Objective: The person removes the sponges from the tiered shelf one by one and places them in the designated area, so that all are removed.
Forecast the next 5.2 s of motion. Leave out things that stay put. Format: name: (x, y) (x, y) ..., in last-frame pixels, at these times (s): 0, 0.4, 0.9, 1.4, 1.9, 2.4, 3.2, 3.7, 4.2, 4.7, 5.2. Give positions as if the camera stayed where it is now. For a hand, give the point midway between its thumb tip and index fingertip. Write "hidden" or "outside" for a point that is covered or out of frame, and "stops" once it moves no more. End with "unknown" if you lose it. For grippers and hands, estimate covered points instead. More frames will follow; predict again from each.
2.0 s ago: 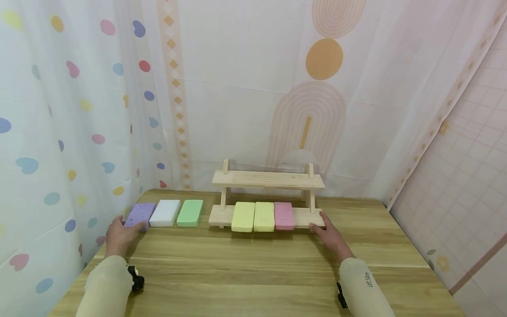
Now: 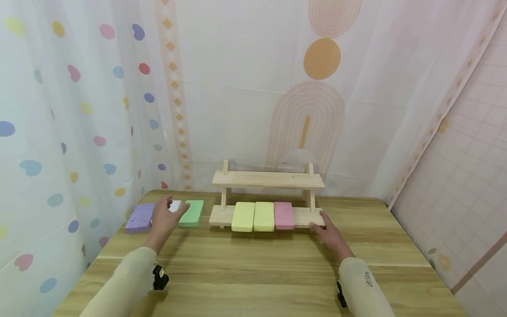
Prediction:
yellow sponge: (243, 217) (243, 217) (243, 217) (243, 217) (243, 217) (243, 217) (243, 216) (240, 216) (234, 215) (215, 217) (196, 224)
left hand: (169, 199) (191, 202) (211, 209) (221, 216) (225, 221) (229, 222) (232, 222) (227, 221) (222, 222) (204, 223) (184, 231)

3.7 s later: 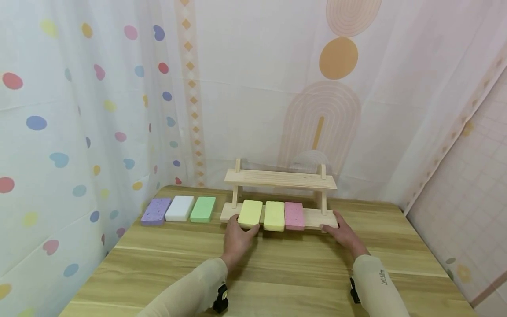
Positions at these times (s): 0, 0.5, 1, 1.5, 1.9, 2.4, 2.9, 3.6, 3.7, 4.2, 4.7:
yellow sponge: (250, 214) (245, 214) (227, 214) (208, 220) (197, 229) (196, 234) stops
left hand: (238, 219) (232, 219) (215, 220) (196, 226) (185, 235) (184, 239) (183, 240) (182, 233) (183, 230) (197, 223) (215, 218)

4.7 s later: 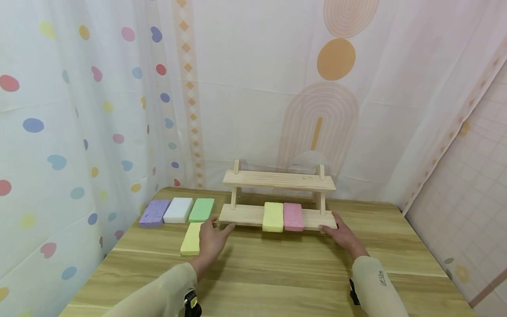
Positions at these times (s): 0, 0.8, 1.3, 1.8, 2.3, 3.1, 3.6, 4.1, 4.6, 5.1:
yellow sponge: (273, 217) (273, 217) (273, 217) (273, 217) (273, 215) (268, 215) (262, 216) (251, 217) (235, 215) (219, 213)
left hand: (214, 219) (236, 219) (253, 219) (260, 219) (263, 221) (258, 220) (250, 220) (240, 222) (224, 220) (208, 218)

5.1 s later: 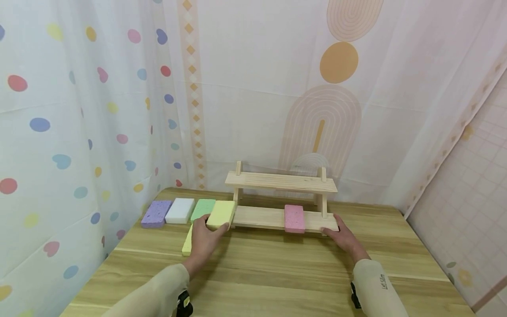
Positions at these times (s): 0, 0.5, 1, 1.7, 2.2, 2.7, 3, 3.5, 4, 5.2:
yellow sponge: (220, 214) (209, 214) (195, 216) (180, 223) (175, 229) (173, 232) (172, 234) (173, 236) stops
left hand: (210, 219) (196, 219) (184, 220) (169, 225) (168, 235) (165, 237) (165, 238) (164, 240) (156, 236) (191, 214)

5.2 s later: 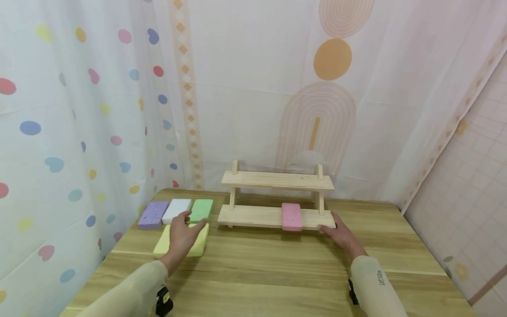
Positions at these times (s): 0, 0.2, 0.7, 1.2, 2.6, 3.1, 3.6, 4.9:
left hand: (188, 215) (201, 212) (225, 210) (246, 212) (278, 218) (282, 221) (282, 221) (274, 221)

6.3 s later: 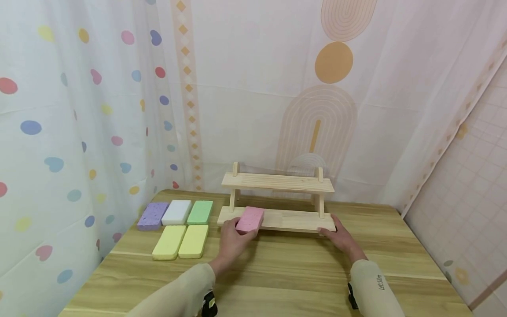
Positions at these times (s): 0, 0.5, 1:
pink sponge: (250, 219) (232, 217) (212, 216)
left hand: (239, 224) (221, 222) (203, 220)

